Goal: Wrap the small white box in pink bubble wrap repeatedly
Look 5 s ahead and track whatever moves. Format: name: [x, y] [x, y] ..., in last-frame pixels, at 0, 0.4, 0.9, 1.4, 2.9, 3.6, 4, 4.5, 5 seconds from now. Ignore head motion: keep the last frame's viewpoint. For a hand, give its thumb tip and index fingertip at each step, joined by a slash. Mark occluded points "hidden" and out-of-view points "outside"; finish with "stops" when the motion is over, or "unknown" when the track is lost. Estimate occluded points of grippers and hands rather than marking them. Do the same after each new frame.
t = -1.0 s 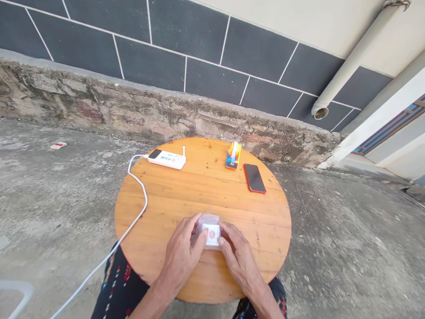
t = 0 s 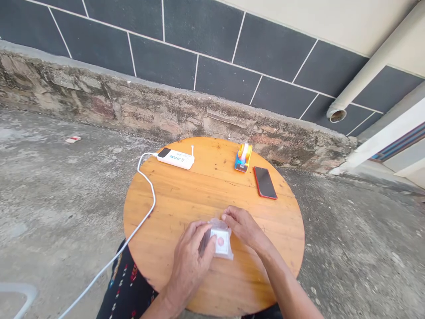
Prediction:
right hand: [224, 217]/[226, 224] [222, 215]/[227, 226] [217, 218]/[220, 222] [220, 214]/[218, 209] [229, 241]/[216, 235] [229, 252]/[234, 222] [229, 254]/[230, 233] [234, 257]/[240, 234] [229, 258]/[240, 230]

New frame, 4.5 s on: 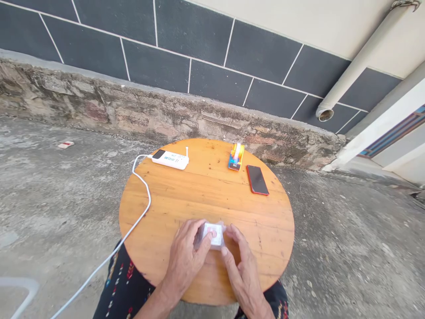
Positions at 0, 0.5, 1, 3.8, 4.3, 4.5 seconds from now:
left hand: [209, 233]/[208, 224] [209, 234]/[208, 224] [209, 233]/[209, 224] [198, 228]/[202, 218] [201, 231]/[203, 220] [203, 235]/[204, 220]
right hand: [226, 249]/[232, 228] [222, 250]/[232, 224] [230, 238]/[229, 222] [253, 275]/[250, 272] [243, 255]/[240, 258] [232, 249]/[232, 239]

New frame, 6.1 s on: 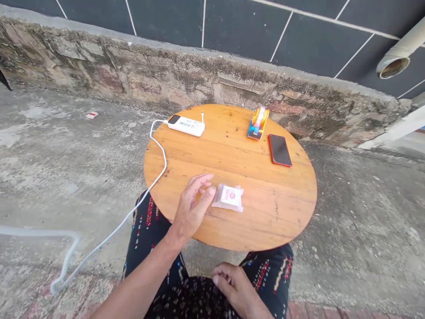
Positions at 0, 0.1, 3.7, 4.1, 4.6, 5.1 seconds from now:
left hand: [212, 188]/[214, 177] [205, 189]/[208, 177] [187, 240]/[195, 232] [223, 200]/[219, 186] [216, 198]/[211, 185] [221, 199]/[218, 187]
right hand: [215, 275]/[211, 280] [214, 271]/[210, 270] [267, 205]/[261, 199] [245, 197]/[240, 189] [244, 211]/[235, 196] [266, 199]/[258, 195]

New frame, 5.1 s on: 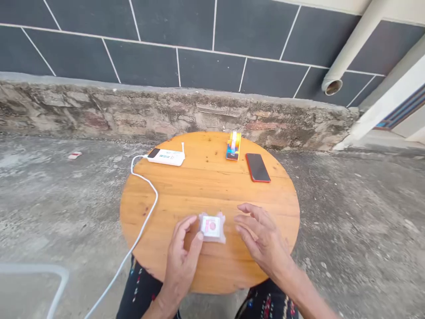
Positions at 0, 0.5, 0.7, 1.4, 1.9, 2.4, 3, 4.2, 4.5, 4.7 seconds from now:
pink bubble wrap sheet: [212, 229] [208, 228] [206, 227] [209, 225] [212, 221] [214, 214] [214, 211] [221, 216] [221, 211] [222, 211]
left hand: [199, 232]/[197, 218] [201, 233]/[200, 220] [201, 232]/[200, 219] [200, 234]/[201, 217] [202, 237]/[201, 215] [202, 239]/[203, 217] [202, 240]/[208, 220] [212, 188]/[215, 192] [206, 184]/[208, 188] [207, 186]/[203, 196]
right hand: [243, 225]/[235, 221] [217, 219]/[213, 221] [214, 216]/[212, 222] [217, 209]/[214, 213] [220, 192]/[219, 197] [226, 170]/[228, 175] [220, 177]/[223, 183] [242, 198]/[244, 208] [244, 198]/[246, 208] [246, 198]/[246, 206]

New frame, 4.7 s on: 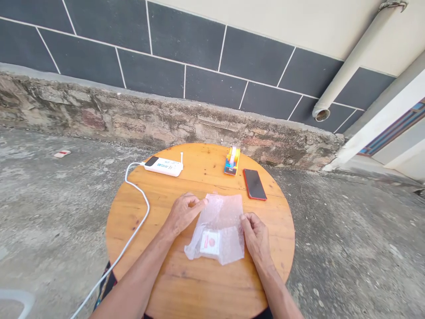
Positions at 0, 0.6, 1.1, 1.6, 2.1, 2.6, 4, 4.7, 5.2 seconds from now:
small white box with red logo: [211, 243] [211, 243] [211, 243] [210, 228] [209, 228] [209, 228] [269, 225] stops
pink bubble wrap sheet: [217, 229] [214, 230] [214, 229] [212, 214] [209, 213] [206, 226] [203, 240] stops
smartphone in red case: [254, 184] [254, 184] [254, 184] [254, 184] [254, 184] [254, 184] [254, 184] [253, 182] [243, 203]
left hand: [204, 201]/[199, 212] [192, 217]/[191, 219] [199, 220]/[194, 222] [188, 206]/[181, 210] [186, 199]/[188, 199] [190, 202]/[189, 195] [188, 203]/[189, 196] [187, 202]/[189, 198] [202, 201]/[204, 183]
right hand: [242, 217]/[242, 226] [241, 216]/[241, 224] [241, 217]/[241, 225] [241, 210]/[241, 218] [231, 217]/[227, 208] [214, 280]/[211, 282] [272, 210]/[275, 201] [250, 184]/[257, 185] [248, 217]/[247, 194]

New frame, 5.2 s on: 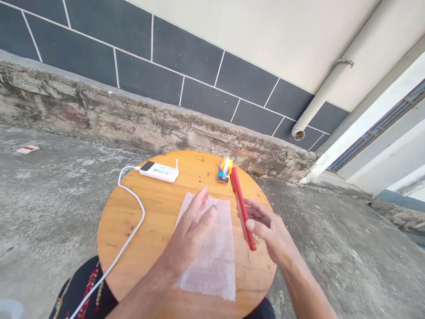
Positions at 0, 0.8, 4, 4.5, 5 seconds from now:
small white box with red logo: [259, 232] [259, 232] [259, 232] [259, 231] [262, 224]
smartphone in red case: [243, 209] [220, 283] [250, 192] stops
left hand: [209, 206]/[208, 191] [213, 258]/[222, 235] unknown
right hand: [246, 221]/[244, 201] [201, 273]/[216, 228] [259, 203]/[258, 205] [263, 235]/[262, 219] [239, 259]/[238, 246]

